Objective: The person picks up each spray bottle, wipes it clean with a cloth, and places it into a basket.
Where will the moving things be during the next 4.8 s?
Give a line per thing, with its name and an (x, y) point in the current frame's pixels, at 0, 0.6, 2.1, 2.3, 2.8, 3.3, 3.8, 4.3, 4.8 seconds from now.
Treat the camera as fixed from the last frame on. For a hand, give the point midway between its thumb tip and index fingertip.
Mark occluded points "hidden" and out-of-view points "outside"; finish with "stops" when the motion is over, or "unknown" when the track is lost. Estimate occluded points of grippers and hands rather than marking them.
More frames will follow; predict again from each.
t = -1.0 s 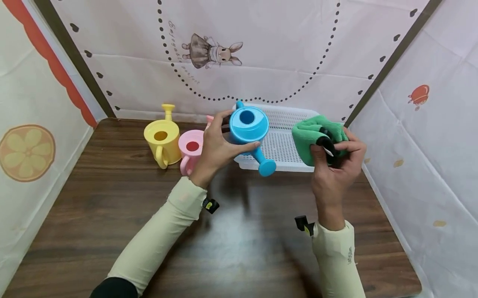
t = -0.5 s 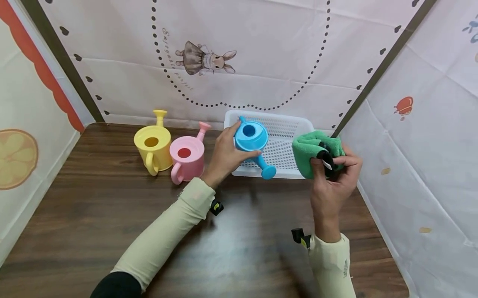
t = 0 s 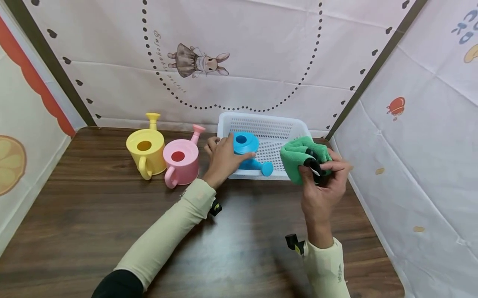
pink watering can: (181, 161) (181, 161) (174, 171) (175, 172) (199, 179) (191, 177) (185, 175) (185, 173) (196, 163)
green cloth with black trim: (305, 160) (292, 165) (242, 192) (244, 193) (233, 172) (230, 171) (220, 170) (213, 176) (204, 183)
left hand: (235, 143) (186, 148) (168, 161) (167, 166) (188, 179) (183, 182) (183, 178) stops
right hand: (302, 166) (289, 172) (239, 196) (240, 196) (224, 180) (225, 179) (218, 179) (215, 181) (208, 191)

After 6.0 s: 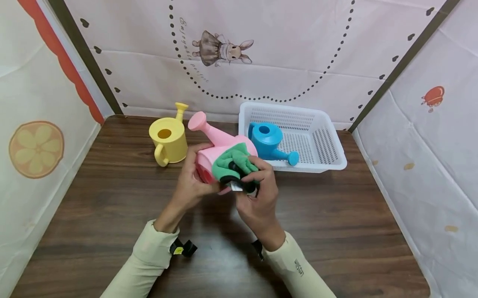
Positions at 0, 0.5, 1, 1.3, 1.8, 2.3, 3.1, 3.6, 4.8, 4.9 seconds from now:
pink watering can: (218, 157) (221, 161) (215, 160) (217, 157) (214, 158) (214, 157) (213, 160) (210, 157) (207, 154) (206, 155)
green cloth with black trim: (235, 166) (263, 153) (246, 159) (255, 151) (254, 150) (228, 169) (242, 163) (260, 151) (240, 164) (239, 164)
left hand: (209, 164) (209, 167) (205, 165) (204, 166) (201, 166) (208, 166) (206, 163) (195, 162) stops
right hand: (235, 173) (253, 161) (242, 167) (244, 159) (244, 158) (228, 179) (236, 171) (250, 159) (241, 177) (240, 178)

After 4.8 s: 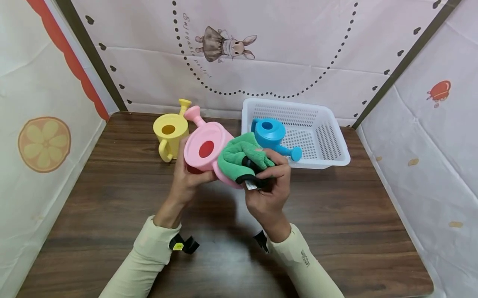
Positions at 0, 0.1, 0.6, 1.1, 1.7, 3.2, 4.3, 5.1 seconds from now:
pink watering can: (210, 149) (209, 150) (204, 148) (194, 149) (207, 158) stops
green cloth with black trim: (243, 159) (242, 159) (245, 164) (238, 164) (245, 153) (250, 152) (245, 164) (246, 160)
left hand: (201, 153) (201, 154) (196, 154) (187, 146) (187, 145) (181, 145) (181, 140) (182, 145)
right hand: (244, 172) (243, 173) (243, 175) (235, 176) (239, 162) (247, 162) (239, 171) (238, 166)

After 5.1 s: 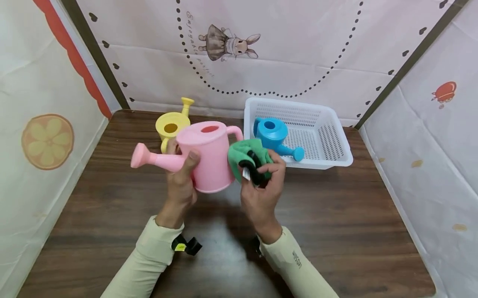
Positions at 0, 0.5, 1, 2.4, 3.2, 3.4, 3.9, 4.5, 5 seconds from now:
pink watering can: (206, 156) (199, 152) (204, 153) (197, 156) (224, 172) (209, 157) (221, 170) (216, 167) (211, 165)
green cloth with black trim: (249, 160) (244, 171) (243, 164) (243, 170) (263, 150) (251, 170) (262, 157) (252, 157) (248, 163)
left hand: (185, 144) (179, 139) (185, 139) (178, 144) (202, 154) (190, 144) (202, 158) (200, 149) (201, 153)
right hand: (241, 166) (237, 173) (237, 172) (238, 173) (254, 160) (245, 176) (252, 167) (242, 170) (242, 173)

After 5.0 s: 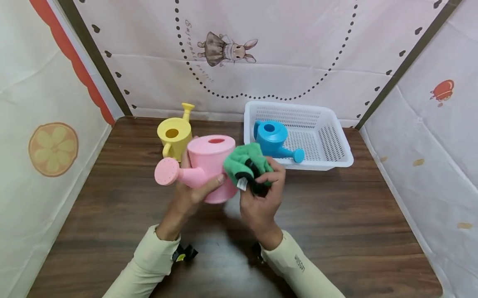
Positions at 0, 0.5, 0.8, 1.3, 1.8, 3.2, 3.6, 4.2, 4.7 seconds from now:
pink watering can: (211, 168) (215, 172) (202, 165) (207, 166) (205, 160) (204, 168) (218, 179) (214, 178) (212, 176)
green cloth with black trim: (246, 166) (262, 152) (244, 169) (248, 151) (245, 159) (247, 162) (239, 151) (244, 157) (242, 162)
left hand: (201, 157) (186, 152) (175, 146) (181, 145) (189, 144) (204, 169) (214, 178) (213, 180) (211, 176)
right hand: (241, 176) (251, 162) (235, 179) (237, 164) (235, 172) (247, 170) (244, 164) (249, 167) (248, 172)

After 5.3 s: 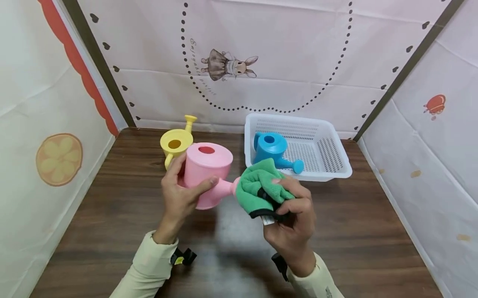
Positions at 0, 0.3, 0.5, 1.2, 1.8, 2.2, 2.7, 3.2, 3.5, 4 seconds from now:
pink watering can: (206, 174) (196, 171) (200, 172) (211, 174) (213, 179) (222, 186) (219, 185) (214, 187) (208, 179) (225, 189)
green cloth with black trim: (263, 189) (265, 184) (260, 190) (255, 179) (253, 181) (260, 168) (262, 173) (254, 177) (247, 187) (253, 171)
left hand: (195, 163) (187, 161) (191, 162) (192, 160) (198, 163) (207, 166) (200, 169) (196, 170) (190, 156) (203, 170)
right hand: (267, 202) (267, 201) (266, 204) (252, 192) (248, 189) (253, 182) (251, 183) (248, 169) (246, 173) (257, 157)

